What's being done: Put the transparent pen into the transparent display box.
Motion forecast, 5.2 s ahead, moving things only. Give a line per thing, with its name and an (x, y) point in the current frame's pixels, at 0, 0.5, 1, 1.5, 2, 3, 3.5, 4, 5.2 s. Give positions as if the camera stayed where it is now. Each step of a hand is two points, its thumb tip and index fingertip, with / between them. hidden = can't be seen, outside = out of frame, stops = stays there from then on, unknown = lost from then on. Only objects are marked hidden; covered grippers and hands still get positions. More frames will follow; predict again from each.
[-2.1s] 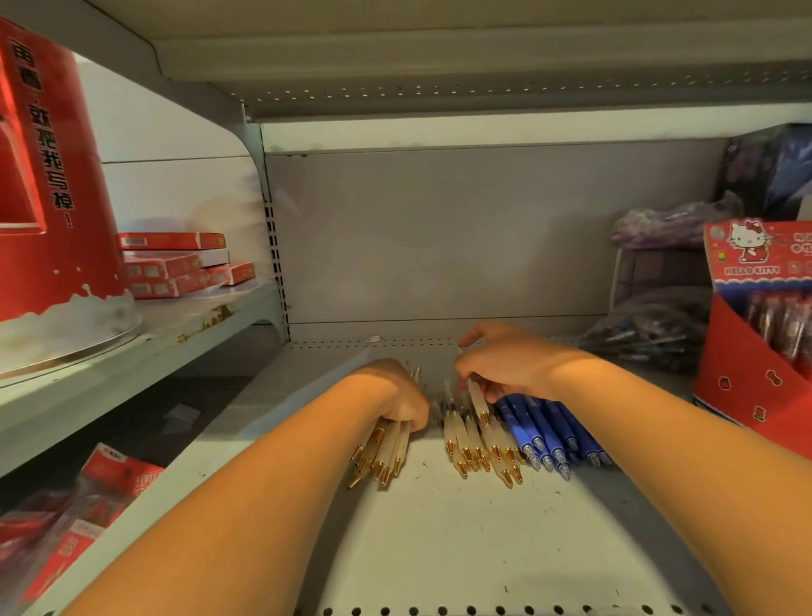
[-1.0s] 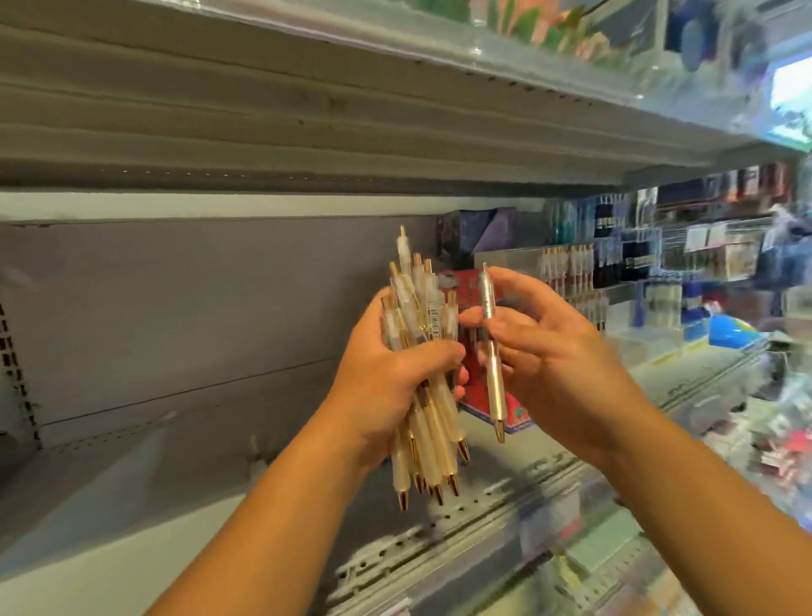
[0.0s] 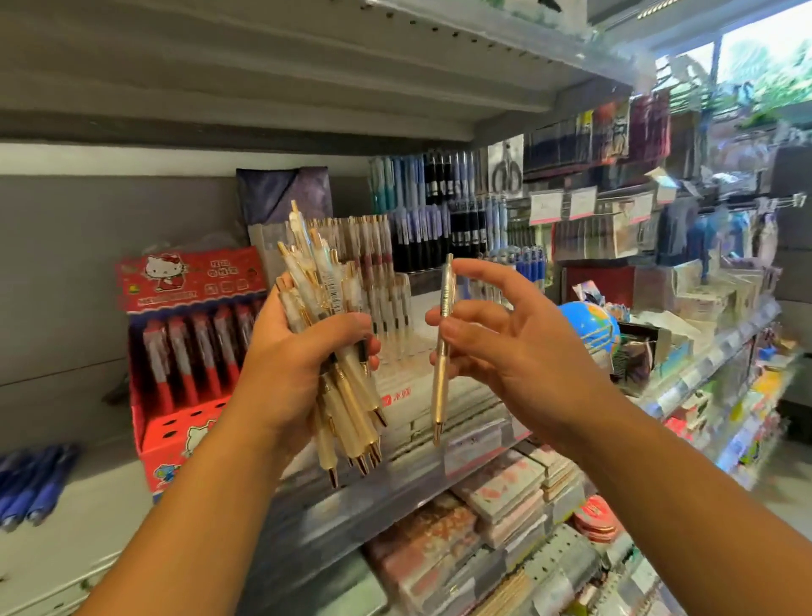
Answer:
bunch of transparent pens: (330, 349) (316, 271) (301, 339) (309, 344) (310, 346) (303, 351) (307, 353) (310, 353) (302, 347)
transparent pen with gold trim: (444, 348) (372, 277) (345, 307) (331, 332) (344, 325) hidden hidden hidden hidden
transparent pen with gold trim: hidden hidden hidden hidden hidden (358, 307) (347, 315) (344, 332) hidden
left hand: (372, 326)/(352, 282) (350, 251)/(318, 223) (327, 309)/(298, 286) (332, 316)/(308, 281) (334, 314)/(306, 284) (316, 319)/(305, 294) (322, 317)/(308, 289) (327, 316)/(311, 290) (311, 311)/(302, 306)
right hand: (440, 326)/(447, 267) (363, 271)/(372, 226) (330, 302)/(336, 257) (325, 334)/(325, 294) (332, 294)/(328, 283) (351, 264)/(363, 247) (326, 288)/(345, 278) (329, 306)/(341, 305) (349, 292)/(348, 288)

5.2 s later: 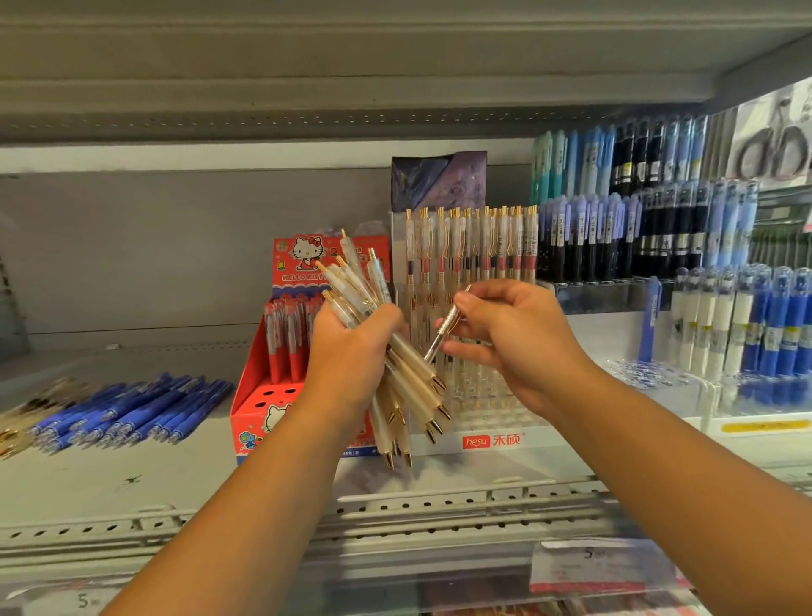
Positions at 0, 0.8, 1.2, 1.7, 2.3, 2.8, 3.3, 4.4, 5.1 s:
bunch of transparent pens: (381, 353) (372, 339) (380, 345) (389, 353) (397, 359) (386, 356) (388, 358) (393, 366) (394, 368)
transparent pen with gold trim: (445, 329) (491, 328) (477, 326) (466, 341) hidden hidden hidden hidden hidden
transparent pen with gold trim: hidden hidden hidden hidden (419, 308) (475, 296) (498, 317) hidden hidden
transparent pen with gold trim: hidden hidden hidden hidden hidden hidden hidden (400, 323) (424, 318)
left hand: (398, 314)/(391, 306) (393, 304)/(382, 295) (404, 311)/(392, 291) (417, 310)/(412, 289) (425, 317)/(422, 279) (404, 316)/(394, 299) (412, 308)/(407, 294) (420, 319)/(425, 284) (411, 305)/(422, 289)
right hand: (455, 299)/(458, 294) (525, 282)/(529, 277) (477, 284)/(480, 276) (469, 317)/(462, 300) (412, 287)/(419, 275) (498, 252)/(507, 240) (497, 282)/(508, 265) (383, 290)/(392, 284) (418, 284)/(415, 295)

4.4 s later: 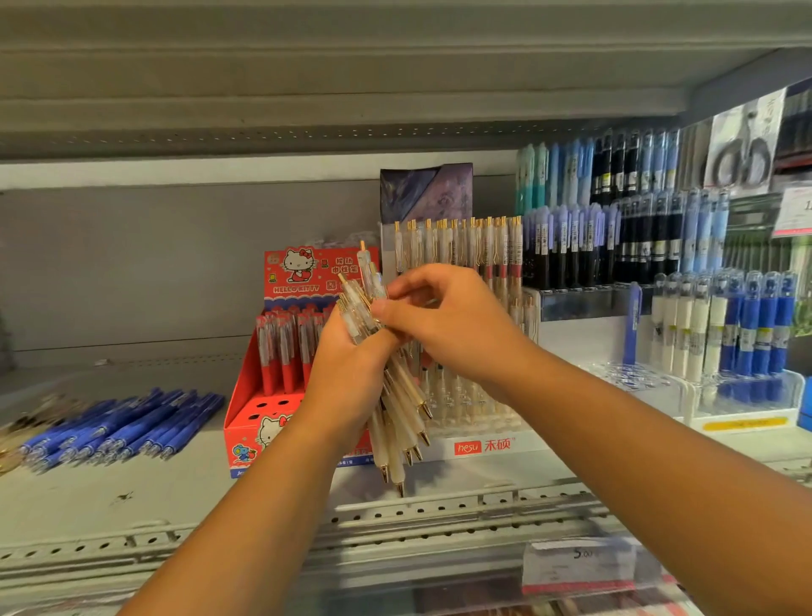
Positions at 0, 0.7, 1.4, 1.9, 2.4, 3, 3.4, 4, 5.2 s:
transparent pen with gold trim: (391, 333) (414, 327) (501, 314) (488, 347) hidden hidden hidden hidden hidden
transparent pen with gold trim: hidden hidden hidden hidden hidden (396, 330) (489, 297) (511, 325) hidden
left hand: (410, 329)/(415, 294) (401, 315)/(411, 299) (390, 307)/(389, 298) (392, 307)/(393, 300) (392, 306)/(391, 299) (400, 298)/(395, 296) (393, 294)/(390, 292) (394, 296)/(393, 293) (394, 293)/(387, 306)
right hand: (373, 301)/(382, 295) (407, 294)/(405, 305) (501, 282)/(515, 258) (474, 344)/(486, 310) (412, 336)/(423, 308) (399, 348)/(400, 305) (475, 313)/(476, 305) (503, 340)/(520, 262) (381, 387)/(392, 341)

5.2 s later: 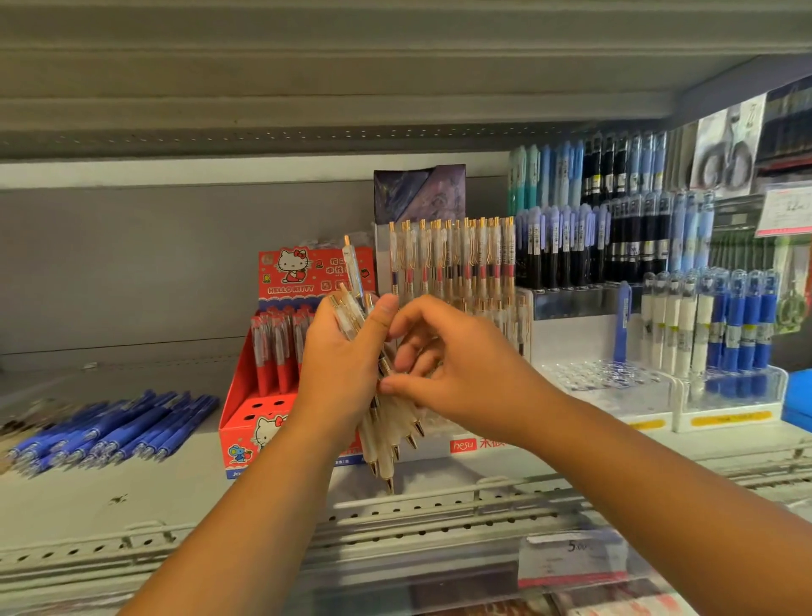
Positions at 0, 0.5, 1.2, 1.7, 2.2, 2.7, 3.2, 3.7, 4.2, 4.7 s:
transparent pen with gold trim: (391, 368) (423, 343) (525, 313) (515, 345) (511, 347) hidden hidden hidden hidden hidden
transparent pen with gold trim: hidden hidden hidden hidden hidden (388, 377) (406, 364) (540, 312) (529, 347) (529, 342)
left hand: (390, 293)/(383, 305) (390, 289)/(385, 307) (385, 290)/(389, 293) (385, 293)/(390, 298) (387, 291)/(387, 306) (392, 288)/(375, 309) (385, 286)/(381, 305) (382, 285)/(385, 305) (381, 286)/(385, 305) (370, 281)/(384, 304)
right hand: (377, 386)/(388, 340) (416, 364)/(418, 328) (511, 319)/(543, 242) (511, 314)/(513, 299) (505, 305)/(521, 291) (375, 392)/(389, 331) (404, 380)/(395, 325) (530, 321)/(554, 252) (530, 343)/(528, 308) (499, 316)/(513, 279)

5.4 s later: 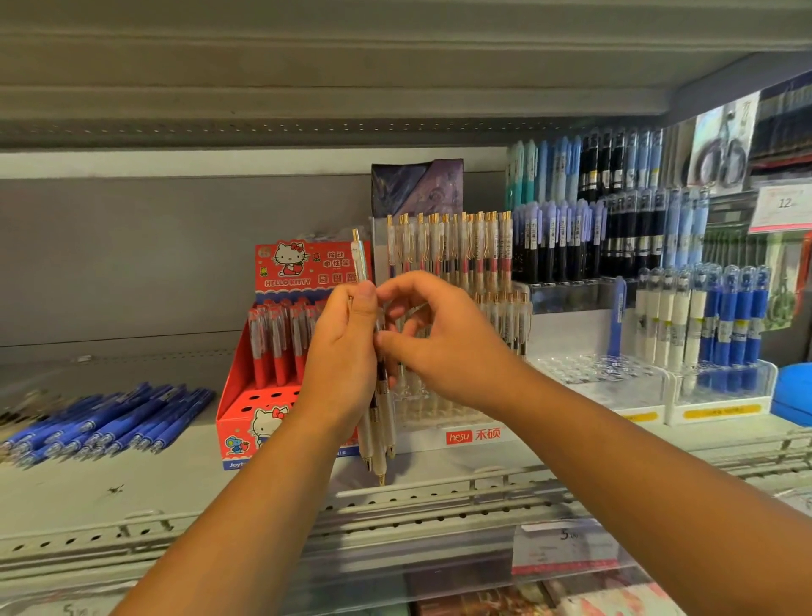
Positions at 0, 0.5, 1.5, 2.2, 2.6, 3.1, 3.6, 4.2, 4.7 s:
bunch of transparent pens: (373, 371) (361, 368) (358, 365) (360, 369) (364, 367) (357, 364) (361, 367) (370, 370) (368, 381)
transparent pen with gold trim: (383, 366) (389, 352) (399, 356) hidden hidden hidden hidden hidden hidden
transparent pen with gold trim: hidden hidden hidden (370, 378) (374, 376) (420, 326) (420, 346) (422, 364) hidden
transparent pen with gold trim: hidden hidden hidden hidden hidden hidden hidden (379, 314) (404, 308)
left hand: (365, 280)/(390, 300) (339, 274)/(367, 299) (337, 273)/(362, 298) (337, 277)/(366, 304) (342, 275)/(368, 307) (337, 273)/(365, 299) (354, 275)/(371, 302) (384, 281)/(395, 310) (396, 288)/(408, 311)
right hand: (376, 339)/(369, 298) (385, 310)/(387, 280) (386, 334)/(397, 308) (362, 346)/(345, 315) (371, 349)/(357, 326) (439, 278)/(437, 251) (430, 307)/(421, 288) (412, 273)/(410, 252) (404, 267)/(413, 243)

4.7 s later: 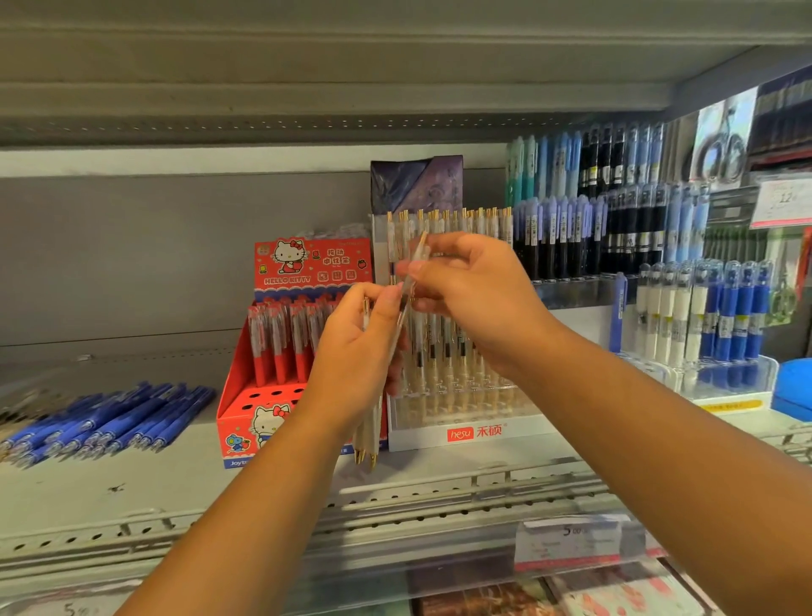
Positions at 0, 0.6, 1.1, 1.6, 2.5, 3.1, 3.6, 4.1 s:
bunch of transparent pens: (369, 378) (369, 367) (373, 365) (377, 362) (373, 365) (372, 367) (380, 364) (386, 367)
transparent pen with gold trim: (405, 305) (454, 298) (437, 355) (437, 359) hidden hidden hidden hidden
transparent pen with gold trim: hidden hidden hidden (395, 368) (413, 339) (462, 315) (452, 351) hidden
left hand: (397, 285)/(409, 308) (373, 311)/(382, 284) (380, 299)/(382, 275) (382, 291)/(382, 271) (375, 285)/(385, 275) (385, 303)/(388, 306) (397, 303)/(403, 289) (407, 302)/(414, 288)
right hand: (405, 263)/(413, 239) (461, 260)/(463, 231) (435, 320)/(432, 299) (430, 314)/(435, 292) (410, 302)/(419, 264) (466, 286)/(474, 256) (448, 326)/(450, 301) (420, 304)/(412, 287)

